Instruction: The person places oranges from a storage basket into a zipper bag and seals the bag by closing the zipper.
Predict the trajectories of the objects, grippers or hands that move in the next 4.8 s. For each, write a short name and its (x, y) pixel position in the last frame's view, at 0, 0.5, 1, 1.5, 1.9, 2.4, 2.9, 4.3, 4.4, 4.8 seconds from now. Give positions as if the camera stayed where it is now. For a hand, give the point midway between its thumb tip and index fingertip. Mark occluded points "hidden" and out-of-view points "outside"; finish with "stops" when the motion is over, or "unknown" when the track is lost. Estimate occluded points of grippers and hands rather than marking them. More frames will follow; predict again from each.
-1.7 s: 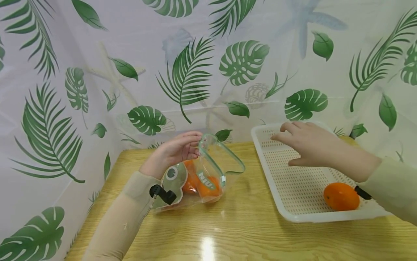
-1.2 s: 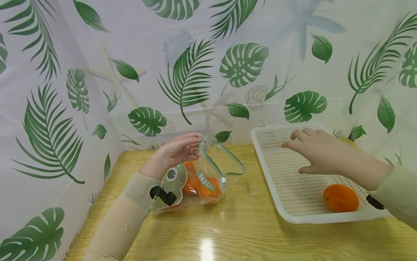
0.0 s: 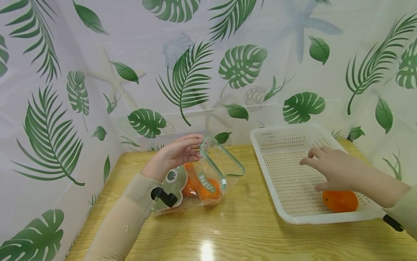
orange: (340, 200) (340, 200) (340, 200) (337, 199) (336, 199) (335, 200) (334, 200) (329, 190) (327, 188) (322, 185)
right hand: (305, 174) (313, 180) (321, 188) (323, 194) (324, 196) (324, 197) (324, 197) (319, 187) (318, 186) (313, 182)

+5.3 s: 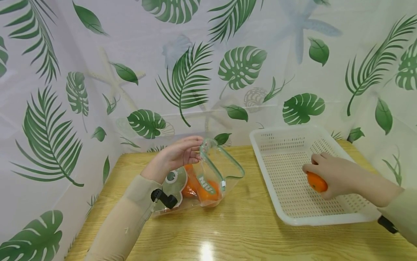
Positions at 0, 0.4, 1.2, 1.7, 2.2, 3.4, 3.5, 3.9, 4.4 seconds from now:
orange: (319, 181) (315, 177) (312, 174) (308, 173) (302, 171) (291, 167) (289, 167) (284, 166) (279, 165)
right hand: (310, 179) (308, 175) (306, 172) (302, 172) (297, 170) (286, 166) (285, 166) (280, 165) (276, 164)

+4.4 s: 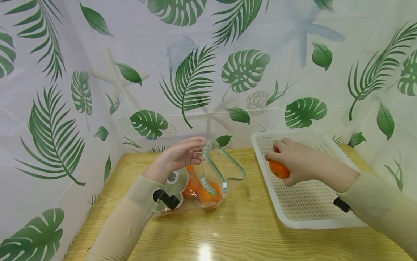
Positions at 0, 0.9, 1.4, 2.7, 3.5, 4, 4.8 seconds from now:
orange: (280, 168) (264, 165) (254, 163) (235, 161) (227, 164) (224, 163) (219, 166)
right hand: (277, 167) (263, 163) (254, 162) (234, 162) (227, 163) (225, 163) (221, 166)

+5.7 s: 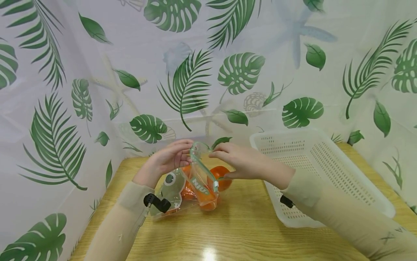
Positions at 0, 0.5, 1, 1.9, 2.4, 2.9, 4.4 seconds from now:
orange: (220, 178) (218, 177) (216, 174) (220, 148) (220, 150) (203, 160) (197, 178)
clear zipper bag with green cartoon print: (192, 185) (193, 182) (193, 179) (203, 175) (207, 179) (208, 176) (213, 174)
left hand: (201, 144) (200, 140) (199, 129) (201, 118) (201, 125) (190, 131) (190, 141)
right hand: (222, 164) (228, 165) (229, 161) (234, 142) (235, 140) (236, 131) (242, 126)

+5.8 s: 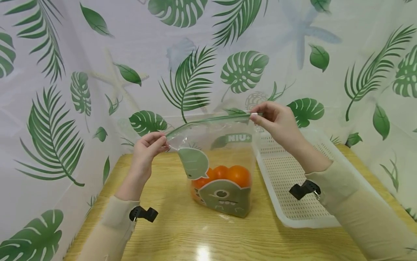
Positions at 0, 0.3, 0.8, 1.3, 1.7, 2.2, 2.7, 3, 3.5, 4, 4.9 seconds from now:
left hand: (176, 136) (174, 133) (172, 126) (174, 126) (176, 126) (188, 118) (211, 102) (226, 100) (251, 119) (258, 124) (255, 119)
right hand: (253, 117) (257, 115) (261, 113) (267, 119) (268, 120) (271, 123) (270, 124) (270, 124) (268, 124) (266, 124) (265, 122)

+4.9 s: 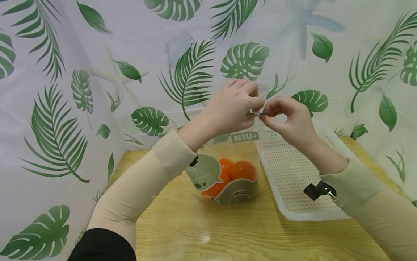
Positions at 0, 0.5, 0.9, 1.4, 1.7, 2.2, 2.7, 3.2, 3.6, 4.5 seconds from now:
left hand: (255, 114) (254, 114) (253, 115) (248, 114) (246, 114) (240, 114) (232, 115) (226, 115) (220, 117) (207, 120)

